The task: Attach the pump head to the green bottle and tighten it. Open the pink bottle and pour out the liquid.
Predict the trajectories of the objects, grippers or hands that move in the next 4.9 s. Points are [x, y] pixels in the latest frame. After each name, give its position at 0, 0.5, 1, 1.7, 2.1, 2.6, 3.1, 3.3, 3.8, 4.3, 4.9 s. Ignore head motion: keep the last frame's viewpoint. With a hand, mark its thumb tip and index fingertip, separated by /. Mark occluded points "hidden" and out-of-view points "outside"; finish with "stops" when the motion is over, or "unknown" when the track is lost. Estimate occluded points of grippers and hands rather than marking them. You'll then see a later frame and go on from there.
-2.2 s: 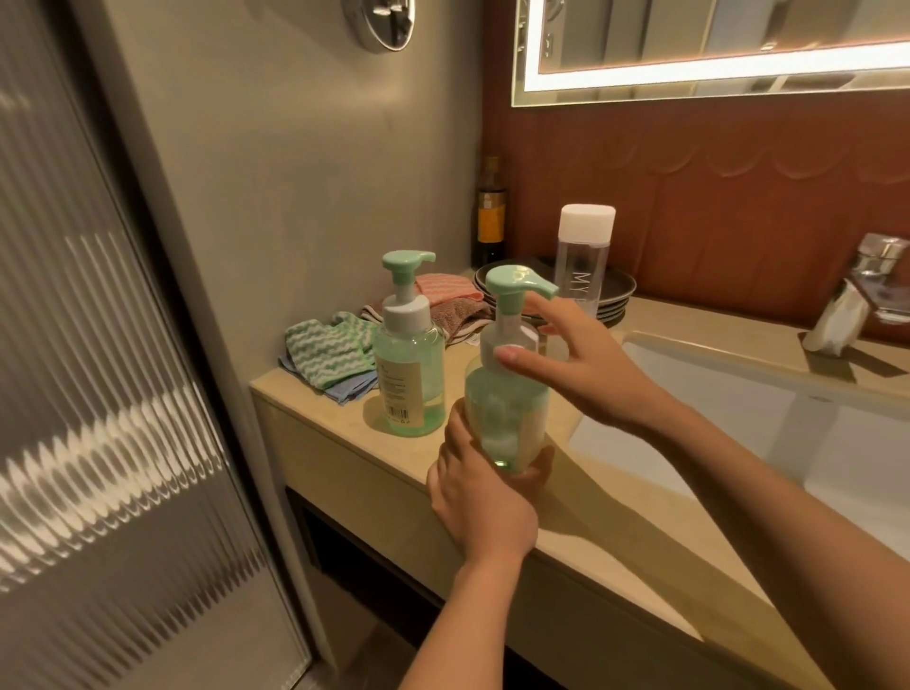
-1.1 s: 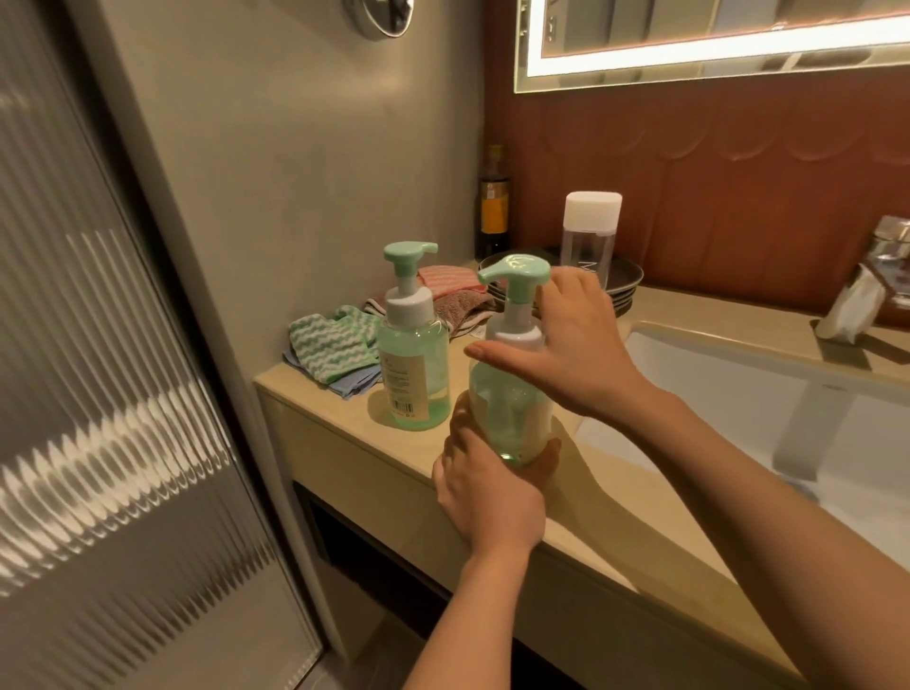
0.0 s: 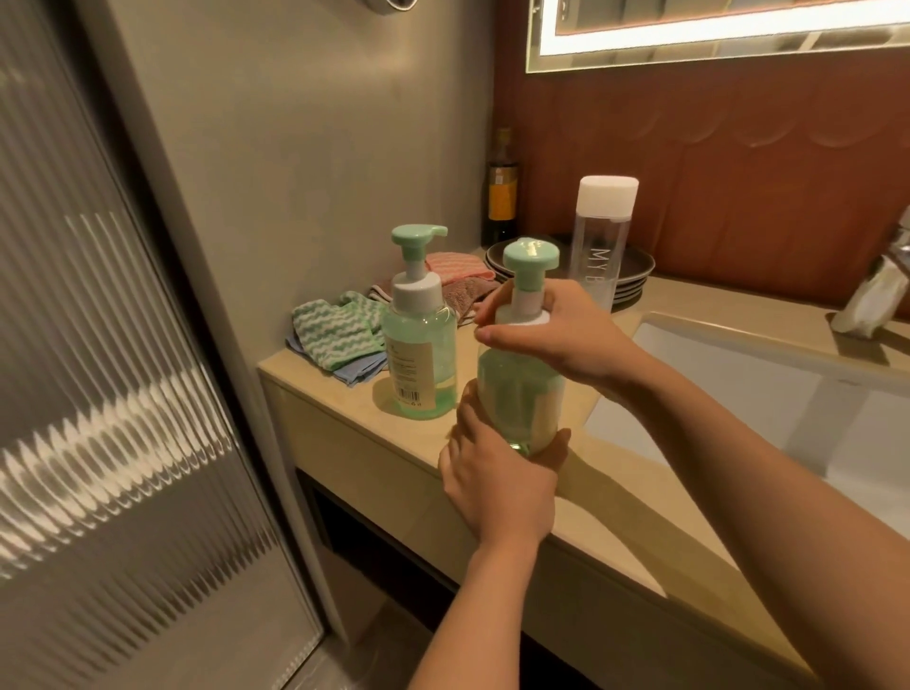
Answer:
green soap bottle: [519, 394] [521, 392] [516, 393] [515, 391] [511, 393] [517, 374] [518, 352] [518, 352] [517, 351] [517, 351] hidden
green pump head: [528, 282] [528, 284] [524, 284] [526, 284] [524, 290] [525, 276] [526, 258] [526, 257] [525, 261] [525, 261] hidden
green soap bottle with pump: [419, 343] [419, 343] [419, 343] [419, 343] [419, 343] [435, 330] [470, 310] [469, 310] [473, 309] hidden hidden
left hand: [567, 418]/[457, 384] [563, 417]/[461, 376] [560, 417]/[457, 390] [554, 415]/[450, 378] [539, 452]/[455, 364] [530, 433]/[403, 335] [528, 424]/[459, 328] [537, 427]/[467, 351] [670, 434]/[613, 373] outside/[895, 386] outside
right hand: [470, 330]/[477, 320] [509, 312]/[502, 294] [463, 323]/[520, 288] [477, 327]/[487, 299] [472, 365]/[532, 275] [481, 393]/[539, 312] [485, 362]/[540, 298] [489, 378]/[535, 315] [609, 336]/[599, 324] [880, 313]/[858, 303] outside

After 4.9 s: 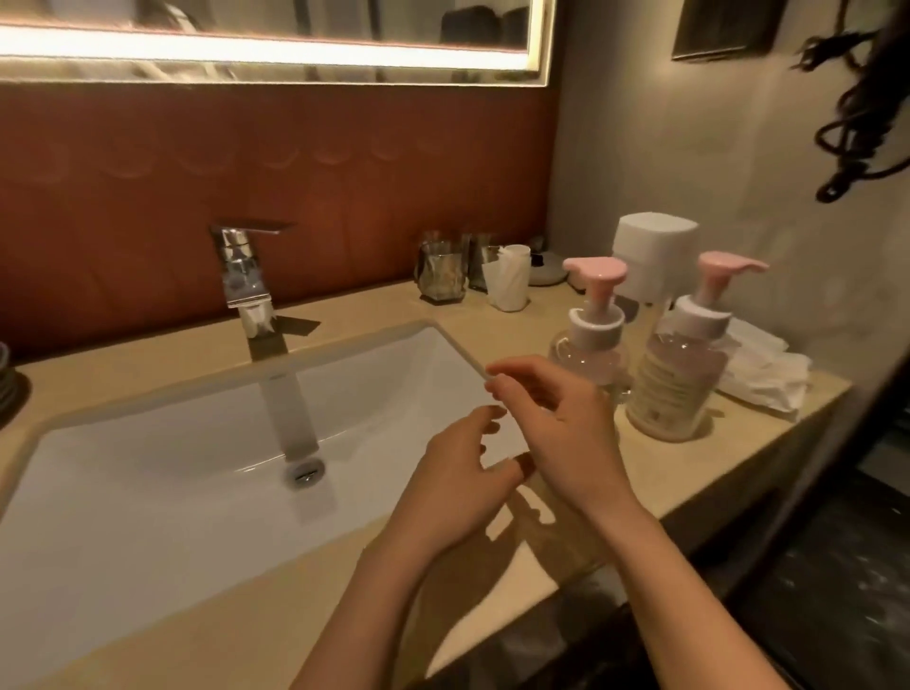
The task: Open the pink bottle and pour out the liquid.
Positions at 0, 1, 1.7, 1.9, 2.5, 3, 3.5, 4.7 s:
pink soap bottle: [589, 370] [588, 386] [563, 406] [578, 413] stops
pink pump head: [597, 299] [592, 298] [585, 312] [600, 319] [606, 319] stops
left hand: [538, 445]/[514, 393] [622, 425]/[535, 362] [616, 451]/[536, 395] [634, 452]/[572, 415] [633, 463]/[576, 417] [634, 461]/[576, 415] [633, 458]/[581, 421] [641, 459]/[578, 416]
right hand: [497, 377]/[484, 363] [671, 443]/[665, 421] [549, 346]/[572, 304] [564, 353]/[586, 314] [564, 349]/[611, 320] [555, 352]/[623, 295] [537, 348]/[593, 297] [572, 362]/[600, 314]

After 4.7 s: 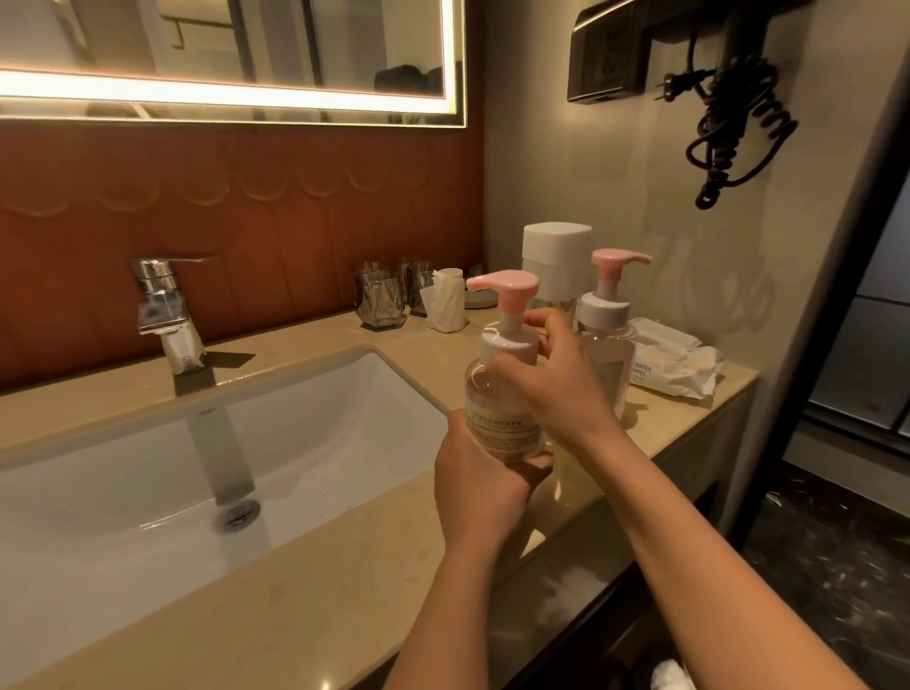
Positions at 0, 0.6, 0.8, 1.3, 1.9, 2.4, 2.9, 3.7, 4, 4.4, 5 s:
pink pump head: [510, 312] [513, 312] [514, 311] [516, 288] [571, 201] [701, 227] [802, 403] [646, 375] [640, 392] stops
pink soap bottle: [607, 368] [607, 368] [607, 368] [607, 368] [607, 368] [607, 368] [607, 368] [607, 368] [607, 368] [607, 368] [614, 391]
left hand: [560, 448]/[498, 412] [558, 449]/[497, 413] [559, 447]/[496, 412] [558, 449]/[494, 414] [558, 451]/[495, 414] [558, 451]/[492, 414] [554, 451]/[489, 411] [552, 450]/[489, 410] [551, 449]/[488, 411] [565, 447]/[474, 391] [544, 446]/[467, 378]
right hand: [479, 354]/[505, 309] [474, 354]/[509, 297] [457, 351]/[529, 267] [484, 331]/[523, 227] [528, 221]/[604, 129] [684, 227]/[751, 190] [782, 380]/[844, 385] [629, 373]/[647, 374] [648, 356]/[650, 358] [643, 319]/[659, 297] [584, 324]/[613, 299]

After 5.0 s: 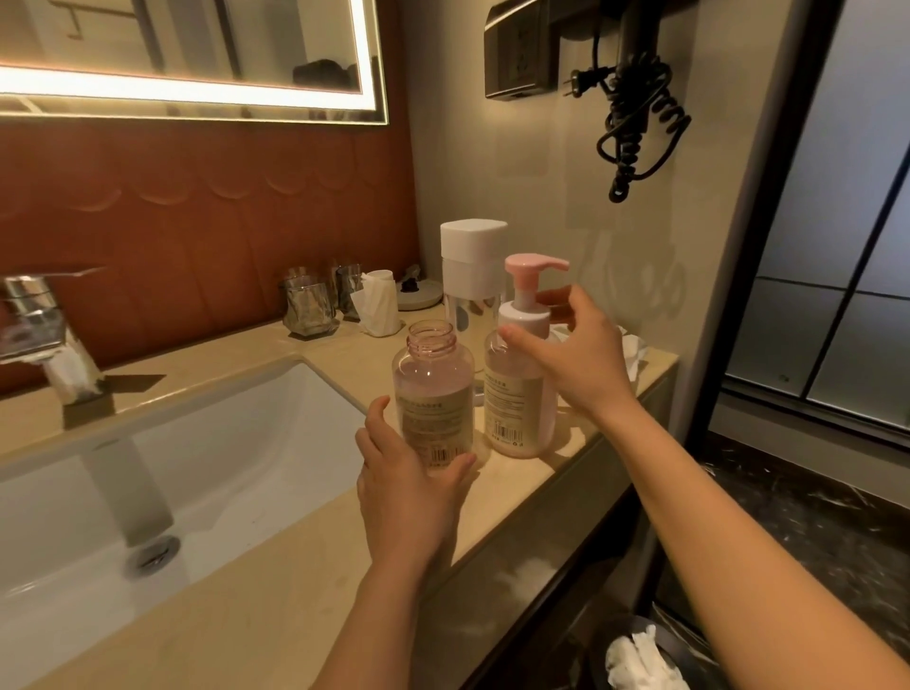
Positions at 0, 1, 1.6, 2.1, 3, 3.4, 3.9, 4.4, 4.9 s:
pink soap bottle: [519, 393] [405, 431] [407, 429] [403, 429] [411, 427] stops
pink pump head: [526, 293] [400, 337] [393, 335] [395, 333] [383, 335] [390, 331] [387, 333] [399, 329] [385, 328]
left hand: [474, 450]/[390, 387] [477, 453]/[408, 393] [480, 456]/[408, 411] [475, 457]/[409, 412] [482, 458]/[409, 408] [479, 453]/[409, 415] [480, 454]/[409, 409] [481, 451]/[405, 405] [486, 452]/[413, 409]
right hand: [502, 323]/[531, 295] [359, 388]/[420, 338] [369, 375]/[405, 329] [358, 366]/[427, 323] [411, 349]/[407, 318] [350, 363]/[418, 307] [357, 371]/[430, 301] [353, 376]/[421, 307] [383, 358]/[399, 319]

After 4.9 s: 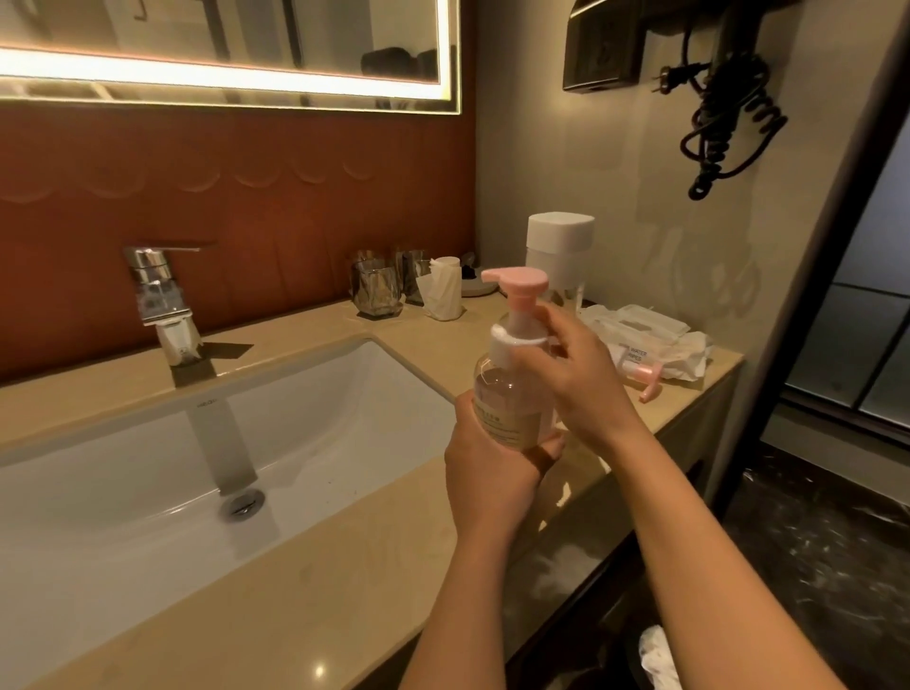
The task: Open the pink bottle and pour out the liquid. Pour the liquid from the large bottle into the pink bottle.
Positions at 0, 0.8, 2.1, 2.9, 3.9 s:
pink pump head: [520, 310] [553, 275] [742, 377] [642, 368] [646, 379]
right hand: [492, 338]/[503, 303] [506, 277]/[547, 216] [690, 372]/[773, 350] [570, 386]/[605, 353] [576, 283]/[609, 255]

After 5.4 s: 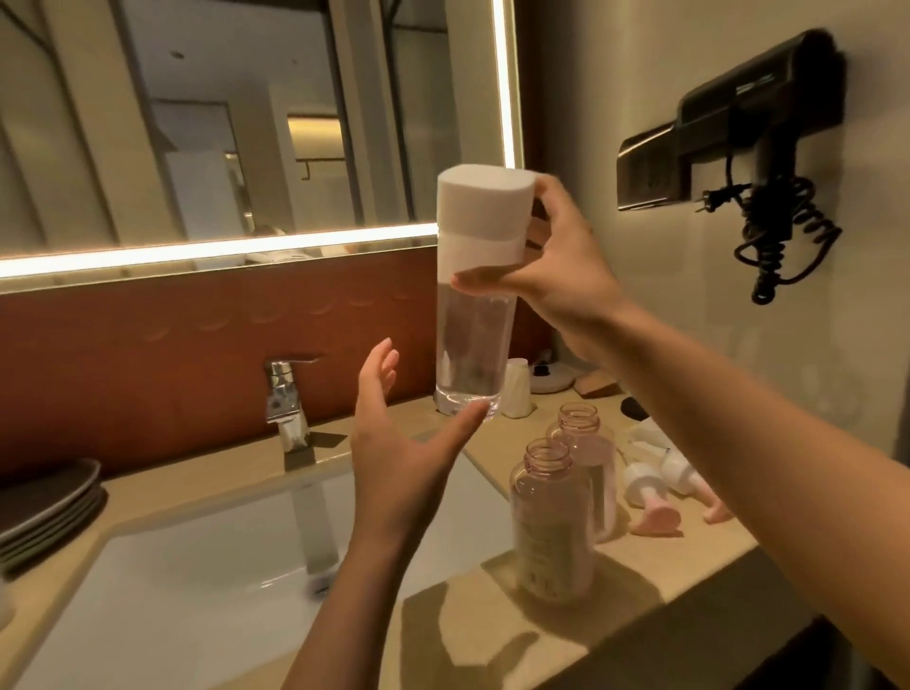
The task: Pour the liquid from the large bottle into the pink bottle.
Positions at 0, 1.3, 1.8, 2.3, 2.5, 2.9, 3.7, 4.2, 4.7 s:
large clear bottle: [476, 313] [330, 596] [339, 594] [350, 602] [354, 605] [360, 616] [289, 597] [318, 593] [364, 545]
white square bottle cap: [485, 199] [285, 480] [319, 473] [359, 492] [336, 510] [374, 506] [410, 558] [428, 654] [444, 652]
left hand: [491, 405]/[396, 331] [390, 660]/[321, 547] [394, 662]/[306, 525] [416, 667]/[335, 559] [418, 674]/[335, 561] [427, 684]/[339, 549] [359, 668]/[264, 548] [387, 669]/[296, 530] [439, 610]/[354, 488]
right hand: [453, 273]/[502, 174] [188, 508]/[235, 462] [260, 500]/[299, 473] [280, 467]/[348, 475] [335, 534]/[263, 446] [339, 518]/[342, 493] [412, 602]/[386, 505] [409, 685]/[396, 573] [536, 588]/[518, 596]

